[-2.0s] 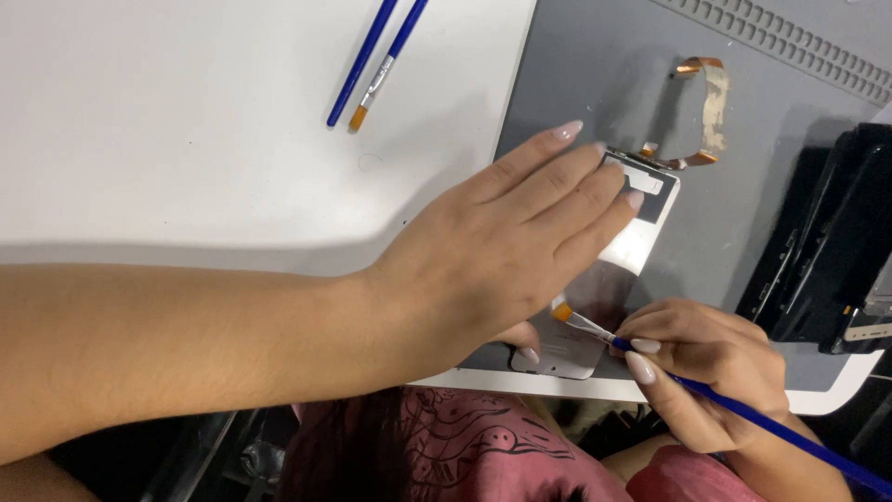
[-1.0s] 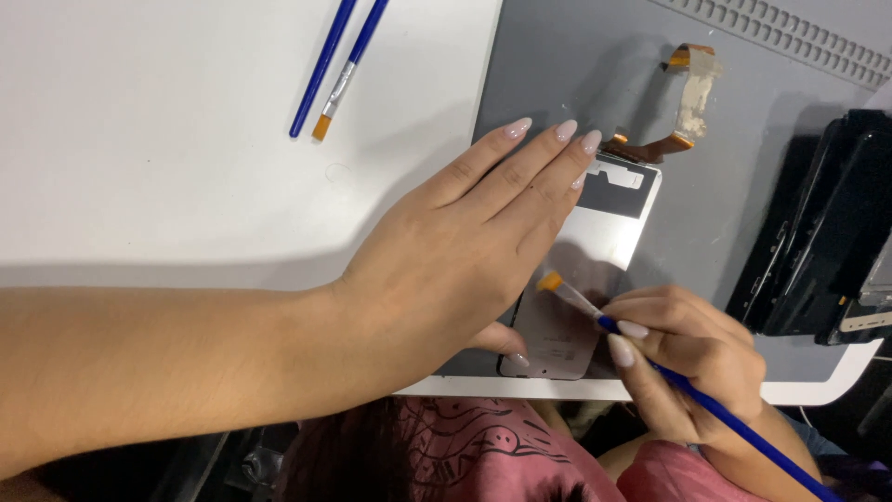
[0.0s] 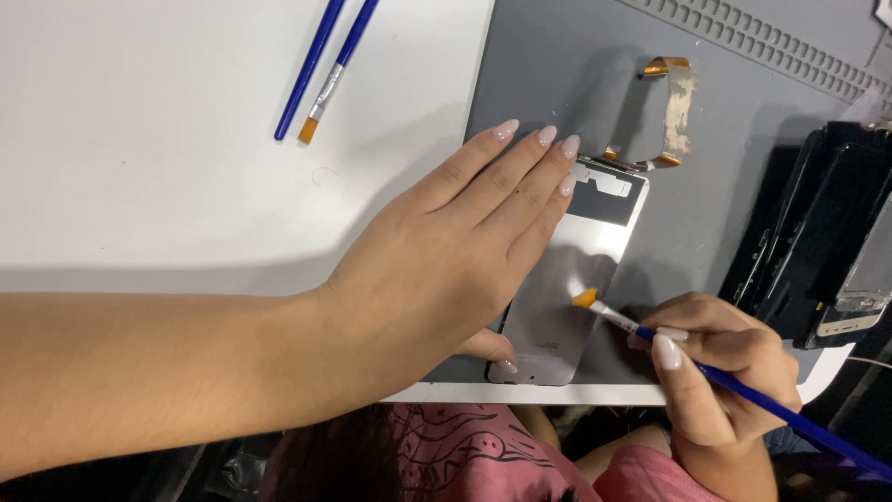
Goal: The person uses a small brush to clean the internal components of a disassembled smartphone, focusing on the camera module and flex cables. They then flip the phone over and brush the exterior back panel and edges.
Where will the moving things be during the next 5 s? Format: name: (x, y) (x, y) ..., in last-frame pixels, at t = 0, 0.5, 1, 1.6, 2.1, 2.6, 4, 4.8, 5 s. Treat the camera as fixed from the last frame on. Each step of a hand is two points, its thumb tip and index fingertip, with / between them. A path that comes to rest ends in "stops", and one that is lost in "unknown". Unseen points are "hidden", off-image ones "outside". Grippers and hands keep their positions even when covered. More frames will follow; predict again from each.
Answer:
large blue-handled flat brush: (733, 383) (726, 381) (714, 385) (709, 381) (731, 369) (742, 405) (785, 374) (787, 342) (783, 342)
left hand: (503, 357)/(564, 180) (505, 355)/(567, 180) (510, 363)/(565, 178) (511, 359)/(567, 182) (513, 368)/(568, 180) (517, 369)/(579, 183) (522, 365)/(579, 181) (513, 368)/(580, 179) (512, 369)/(577, 178)
right hand: (661, 341)/(687, 355) (653, 329)/(667, 328) (624, 317)/(651, 337) (618, 325)/(643, 337) (621, 310)/(636, 316) (639, 327)/(653, 333) (697, 291)/(714, 316) (690, 254)/(702, 268) (687, 252)/(697, 262)

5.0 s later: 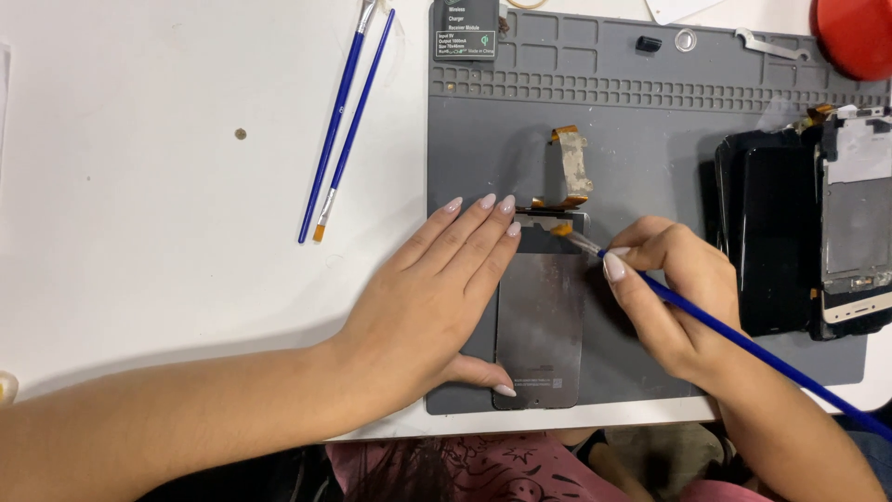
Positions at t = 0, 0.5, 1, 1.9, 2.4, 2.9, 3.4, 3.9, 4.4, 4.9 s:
large blue-handled flat brush: (715, 323) (683, 322) (670, 355) (713, 285) (696, 290) (638, 334) (624, 354) (689, 434) (782, 409) outside
smartphone display panel with flex cable: (539, 308) (539, 308) (539, 308) (539, 308) (539, 308) (539, 308) (539, 308) (541, 375) (539, 400) (597, 397)
left hand: (512, 394)/(514, 226) (510, 397)/(511, 228) (508, 394)/(510, 227) (512, 392)/(515, 238) (514, 395)/(515, 235) (514, 390)/(515, 235) (521, 383)/(519, 241) (479, 489)/(564, 356) (529, 438)/(560, 404) (583, 424)/(576, 401)
right hand: (615, 264)/(630, 271) (577, 262)/(594, 269) (572, 313)/(595, 325) (674, 212)/(638, 193) (597, 265)/(662, 271) (565, 314)/(596, 328) (558, 334)/(589, 341) (587, 452)/(631, 418) (717, 420)/(715, 400) outside/(810, 336)

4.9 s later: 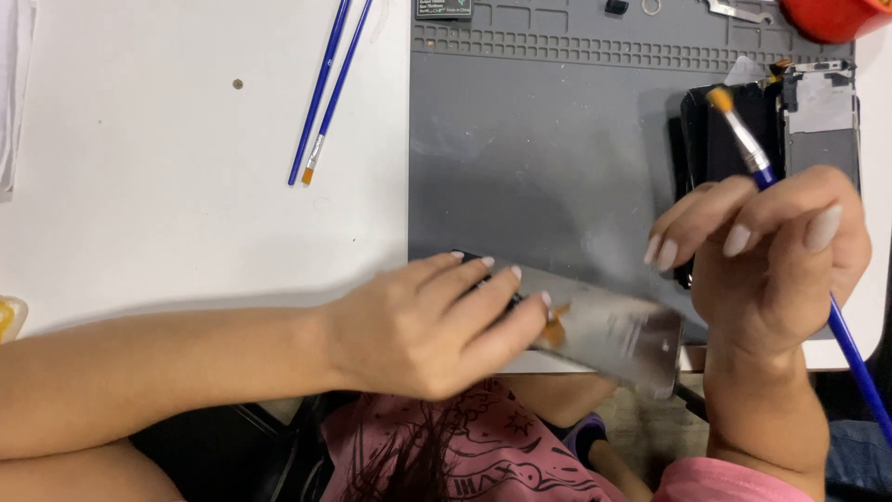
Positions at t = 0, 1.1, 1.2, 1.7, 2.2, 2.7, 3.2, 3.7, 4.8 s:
large blue-handled flat brush: (815, 272) (662, 220) (673, 206) (686, 244) (605, 296) (600, 278) (596, 268) (602, 259) (610, 207)
smartphone display panel with flex cable: (564, 321) (511, 238) (501, 231) (493, 229) (493, 189) (500, 158) (498, 162) (504, 161) (496, 172)
left hand: (542, 326)/(536, 304) (470, 168)/(575, 238) (460, 159)/(557, 277) (454, 153)/(541, 242) (420, 130)/(528, 225) (420, 107)/(524, 175) (418, 110)/(522, 197) (435, 109)/(523, 197) (448, 113)/(488, 195)
right hand: (825, 214)/(748, 236) (583, 188)/(619, 171) (625, 158)/(644, 146) (660, 234)/(654, 200) (577, 304)/(555, 289) (557, 286)/(552, 273) (560, 272)/(546, 272) (566, 259)/(549, 253) (565, 206)/(572, 194)

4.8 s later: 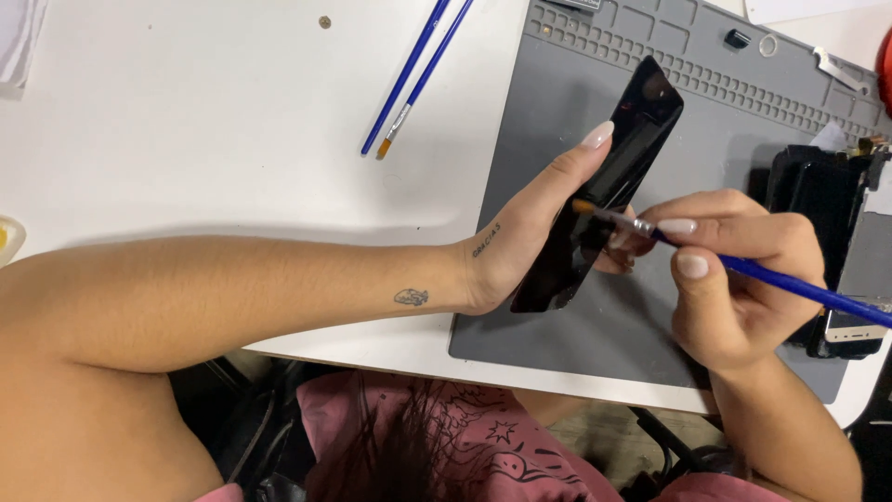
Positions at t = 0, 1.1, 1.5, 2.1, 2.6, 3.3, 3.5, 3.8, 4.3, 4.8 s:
large blue-handled flat brush: (742, 265) (850, 230) outside outside (858, 236) (834, 225) (845, 223) (840, 243) (837, 248) (824, 253)
smartphone display panel with flex cable: (599, 191) (626, 208) (635, 217) (636, 221) (631, 224) (620, 231) stops
left hand: (603, 127)/(609, 222) (625, 145)/(666, 223) (634, 150)/(656, 260) (635, 154)/(648, 273) (634, 162)/(667, 252) (639, 169)/(659, 227) (645, 173)/(669, 253) (639, 168)/(663, 214) (633, 170)/(665, 206) (645, 174)/(654, 221)
right hand: (691, 252)/(690, 237) (824, 205)/(812, 187) (865, 199)/(845, 181) (869, 164)/(867, 172) (807, 187)/(790, 194) (777, 194)/(795, 191) (797, 194)/(821, 209) (786, 208)/(828, 239) (783, 214)/(812, 251) (774, 213)/(791, 251)

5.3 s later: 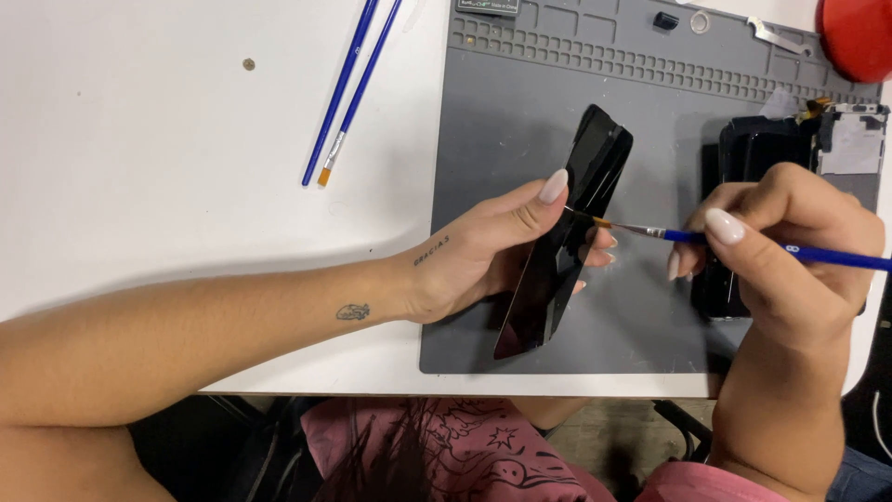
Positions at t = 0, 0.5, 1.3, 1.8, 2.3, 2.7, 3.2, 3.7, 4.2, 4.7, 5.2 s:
large blue-handled flat brush: (761, 248) (757, 258) (742, 273) (729, 313) (721, 332) (767, 281) (771, 291) (747, 315) (739, 324) stops
left hand: (565, 186)/(603, 217) (563, 191)/(603, 227) (570, 203)/(601, 236) (575, 206)/(614, 217) (574, 206)/(614, 219) (574, 208)/(616, 214) (567, 205)/(614, 215) (565, 192)/(608, 211) (558, 188)/(603, 209) (558, 183)/(597, 212) (556, 181)/(603, 201)
right hand: (710, 217)/(731, 252) (707, 235)/(735, 259) (703, 252)/(730, 269) (673, 290)/(697, 307) (649, 314)/(692, 336) (726, 237)/(761, 264) (718, 260)/(751, 280) (681, 290)/(719, 321) (672, 300)/(713, 328) (673, 274)/(699, 310) (686, 268)/(707, 304)

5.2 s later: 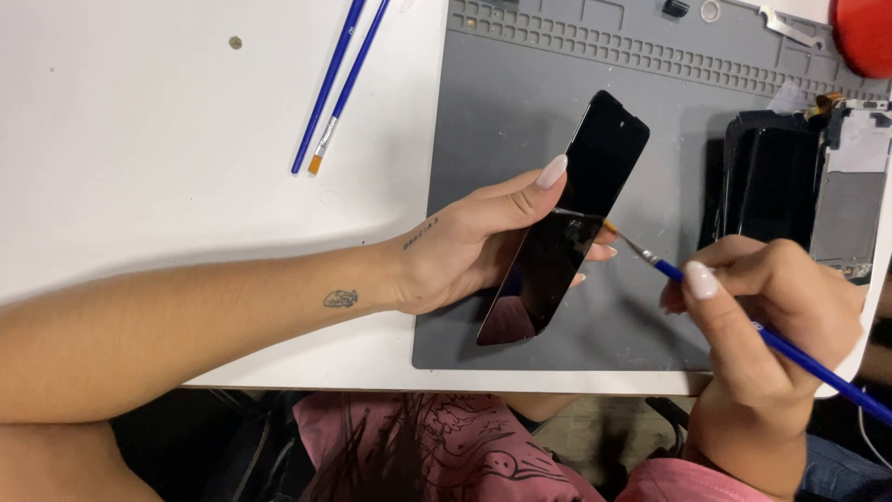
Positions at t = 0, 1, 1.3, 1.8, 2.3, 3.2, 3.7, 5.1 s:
large blue-handled flat brush: (744, 321) (719, 368) (712, 367) (734, 327) (720, 352) (679, 373) (654, 413) (640, 403)
smartphone display panel with flex cable: (563, 222) (564, 225) (566, 225) (562, 232) (559, 230) (556, 227) (554, 226) (506, 207)
left hand: (561, 174)/(607, 196) (562, 178)/(610, 209) (565, 181)/(609, 208) (568, 188)/(602, 222) (571, 187)/(609, 203) (564, 181)/(605, 209) (556, 180)/(607, 202) (471, 135)/(565, 174)
right hand: (693, 267)/(713, 304) (637, 342)/(677, 366) (634, 339)/(670, 359) (675, 285)/(704, 305) (666, 328)/(683, 331) (622, 343)/(643, 350) (583, 392)/(607, 394) (592, 371)/(582, 357)

